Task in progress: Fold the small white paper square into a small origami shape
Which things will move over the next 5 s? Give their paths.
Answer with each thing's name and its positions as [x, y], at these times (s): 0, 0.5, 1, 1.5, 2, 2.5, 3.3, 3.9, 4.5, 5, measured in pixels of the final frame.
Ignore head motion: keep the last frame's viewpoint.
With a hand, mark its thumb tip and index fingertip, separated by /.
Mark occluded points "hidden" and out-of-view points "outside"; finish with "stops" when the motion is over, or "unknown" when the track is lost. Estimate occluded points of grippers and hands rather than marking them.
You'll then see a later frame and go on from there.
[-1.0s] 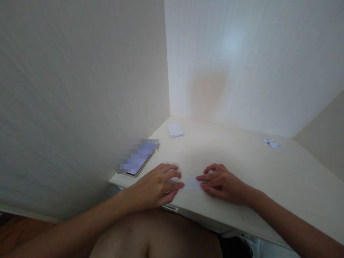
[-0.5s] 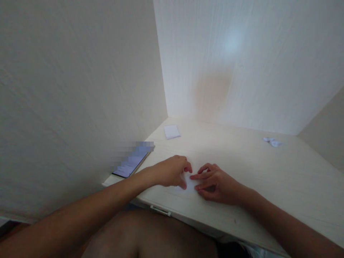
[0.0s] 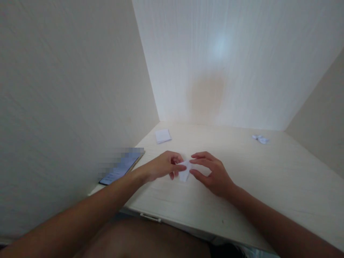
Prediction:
small white folded paper: [185, 171] [187, 161] [192, 164] [190, 167] [192, 168] [192, 168] [195, 166] [192, 169] [201, 156] [194, 157]
left hand: [189, 169]/[183, 169] [190, 165]/[179, 164] [190, 170]/[191, 166] [190, 173]/[189, 164] [190, 170]/[192, 168] [192, 171]/[195, 169] [189, 163]/[190, 165] [194, 168]/[193, 170] [177, 159]/[176, 162] [197, 162]/[195, 162]
right hand: [193, 171]/[189, 164] [196, 165]/[194, 165] [197, 168]/[194, 167] [197, 171]/[193, 167] [197, 171]/[193, 167] [196, 169]/[195, 170] [206, 162]/[207, 166] [196, 169]/[195, 172] [207, 155]/[208, 161] [198, 162]/[198, 167]

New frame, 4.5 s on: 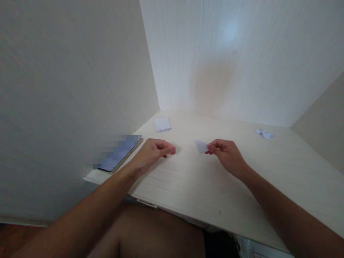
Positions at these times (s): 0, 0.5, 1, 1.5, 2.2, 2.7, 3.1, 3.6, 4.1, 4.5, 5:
small white folded paper: [202, 147] [195, 147] [196, 155] [199, 153] [198, 152] [201, 161] [203, 162] [198, 170] [198, 164] [198, 161] [196, 165]
left hand: [177, 148]/[175, 151] [198, 152]/[196, 153] [198, 159]/[198, 158] [192, 153]/[196, 152] [197, 155]/[195, 156] [200, 155]/[201, 155] [200, 158]/[199, 161] [197, 164]/[194, 166] [198, 161]/[197, 165] [199, 160]/[201, 166] [198, 162]/[198, 171]
right hand: [209, 146]/[209, 152] [199, 152]/[198, 158] [197, 156]/[199, 161] [201, 153]/[202, 157] [200, 152]/[201, 157] [204, 160]/[204, 162] [200, 163]/[201, 165] [199, 169]/[196, 172] [195, 167]/[198, 168] [195, 165]/[200, 166] [196, 168]/[200, 169]

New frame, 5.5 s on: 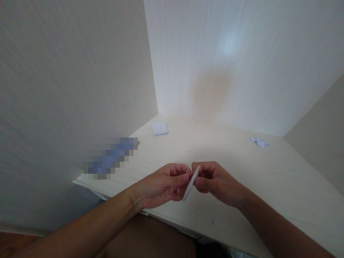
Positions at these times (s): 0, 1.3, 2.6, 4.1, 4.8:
right hand: [194, 182]/[197, 185] [198, 175]/[198, 178] [191, 172]/[193, 180] [189, 178]/[193, 180] [189, 181]/[193, 179]

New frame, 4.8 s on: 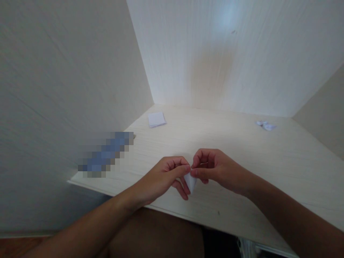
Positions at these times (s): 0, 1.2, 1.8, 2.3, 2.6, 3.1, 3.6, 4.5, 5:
small white folded paper: [190, 180] [191, 167] [187, 165] [187, 166] [187, 168] [185, 168] [184, 167] [187, 160] [185, 158]
left hand: [193, 167]/[191, 178] [186, 158]/[193, 166] [184, 158]/[192, 161] [183, 158]/[190, 164] [182, 157]/[190, 164] [181, 158]/[190, 166] [183, 162]/[186, 162] [180, 158]/[182, 151] [187, 165]/[186, 151]
right hand: [189, 174]/[195, 171] [196, 173]/[196, 161] [195, 177]/[193, 162] [191, 182]/[197, 165] [192, 178]/[196, 164] [192, 181]/[196, 166] [190, 180]/[195, 174] [192, 169]/[190, 154] [192, 161]/[190, 152]

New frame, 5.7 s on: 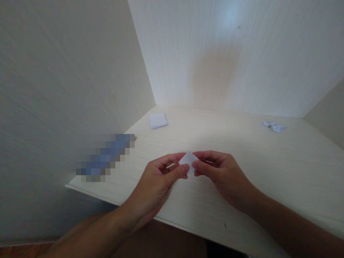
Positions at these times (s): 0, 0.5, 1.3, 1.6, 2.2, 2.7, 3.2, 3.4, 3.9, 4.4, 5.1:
small white folded paper: [189, 162] [188, 162] [187, 165] [189, 167] [188, 171] [187, 169] [187, 166] [187, 166] [188, 163] [190, 158] [192, 158]
left hand: [190, 167]/[190, 156] [188, 167]/[185, 157] [190, 167]/[193, 162] [188, 171]/[193, 168] [188, 171]/[193, 172] [191, 167]/[196, 171] [194, 174]/[195, 170] [194, 174]/[193, 173] [193, 176]/[189, 159] [191, 169]/[182, 156] [187, 165]/[184, 162]
right hand: [193, 165]/[191, 159] [192, 164]/[190, 160] [192, 168]/[193, 168] [193, 170]/[192, 169] [189, 173]/[190, 176] [192, 166]/[195, 175] [193, 164]/[197, 173] [192, 164]/[196, 172] [194, 160]/[197, 168] [195, 159]/[197, 165] [191, 167]/[193, 172]

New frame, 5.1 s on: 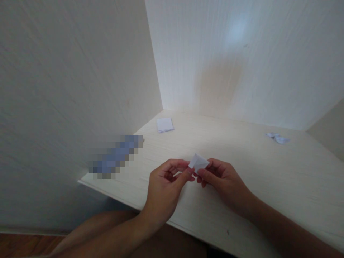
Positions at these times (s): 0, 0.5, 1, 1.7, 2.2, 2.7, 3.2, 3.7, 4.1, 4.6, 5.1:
small white folded paper: [198, 163] [200, 165] [197, 169] [196, 172] [194, 174] [195, 177] [196, 186] [195, 186] [195, 181] [194, 173] [197, 175]
left hand: [194, 169]/[191, 166] [190, 172]/[198, 167] [197, 171]/[196, 164] [195, 169]/[195, 173] [198, 171]/[195, 177] [199, 175]/[195, 181] [201, 177]/[198, 183] [200, 174]/[198, 180] [199, 169]/[198, 175] [200, 181]/[198, 175] [204, 185]/[200, 173]
right hand: [197, 171]/[199, 176] [199, 172]/[201, 178] [196, 176]/[196, 178] [196, 178]/[196, 182] [196, 176]/[201, 184] [195, 177]/[200, 188] [197, 180]/[205, 191] [199, 179]/[204, 189] [201, 175]/[206, 186] [200, 172]/[204, 182] [202, 170]/[203, 179]

